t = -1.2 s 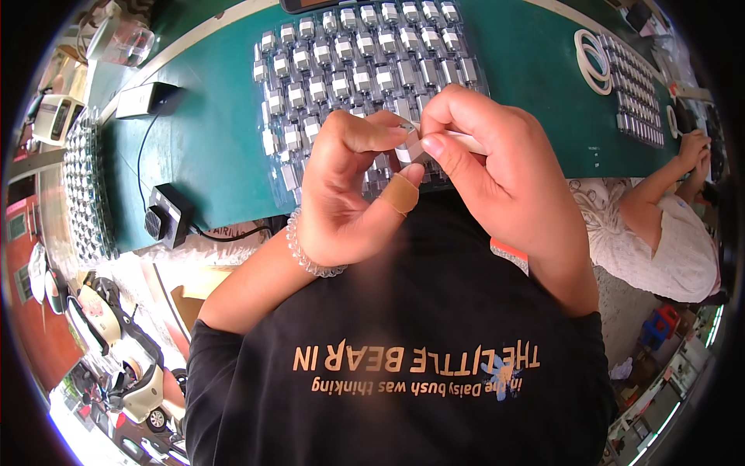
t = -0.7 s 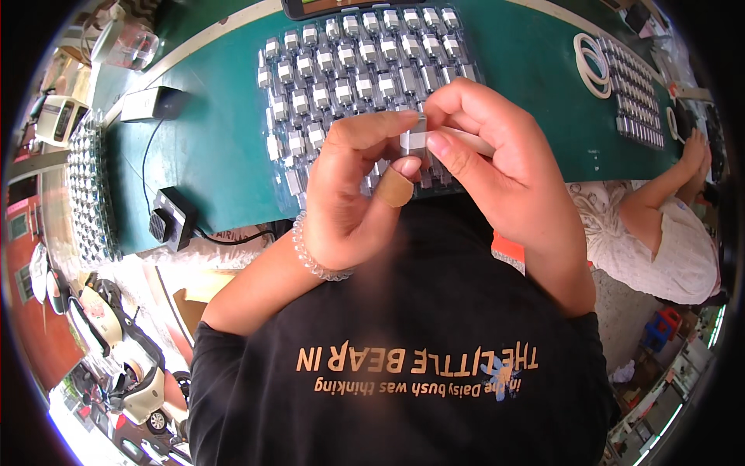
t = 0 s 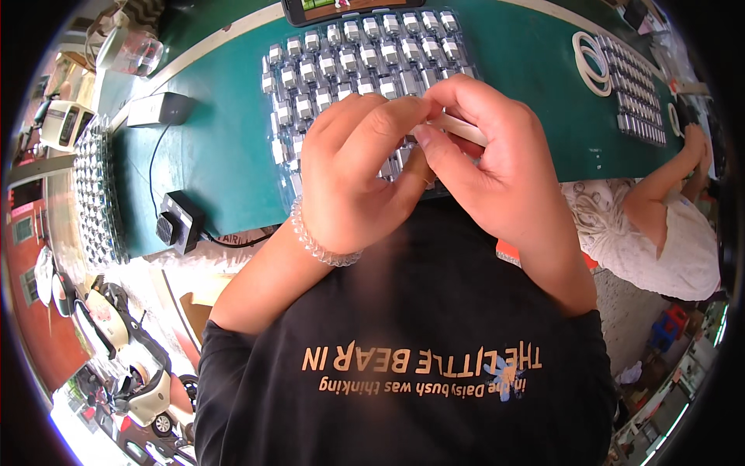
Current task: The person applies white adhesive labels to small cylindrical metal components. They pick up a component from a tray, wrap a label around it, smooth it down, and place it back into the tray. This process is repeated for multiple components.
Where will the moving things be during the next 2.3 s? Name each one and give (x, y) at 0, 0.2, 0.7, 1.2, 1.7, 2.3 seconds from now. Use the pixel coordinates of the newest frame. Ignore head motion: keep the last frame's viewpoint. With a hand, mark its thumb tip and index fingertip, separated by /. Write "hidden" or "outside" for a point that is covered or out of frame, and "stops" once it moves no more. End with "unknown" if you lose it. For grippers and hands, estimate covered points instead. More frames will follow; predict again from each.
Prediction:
small cylindrical metal component: (414, 135) (413, 133) (416, 129) (418, 147) (427, 143) (425, 120)
white adhesive label strip: (461, 128) (460, 128) (467, 127) (482, 138) (484, 132) (471, 129)
left hand: (418, 147)/(426, 110) (410, 138)/(421, 101) (415, 151)/(402, 114) (419, 181)/(403, 135) (426, 163)/(425, 121) (435, 158)/(417, 113)
right hand: (427, 130)/(427, 116) (434, 126)/(430, 114) (448, 120)/(439, 117) (448, 130)/(451, 135) (446, 134)/(452, 133) (431, 136)/(441, 125)

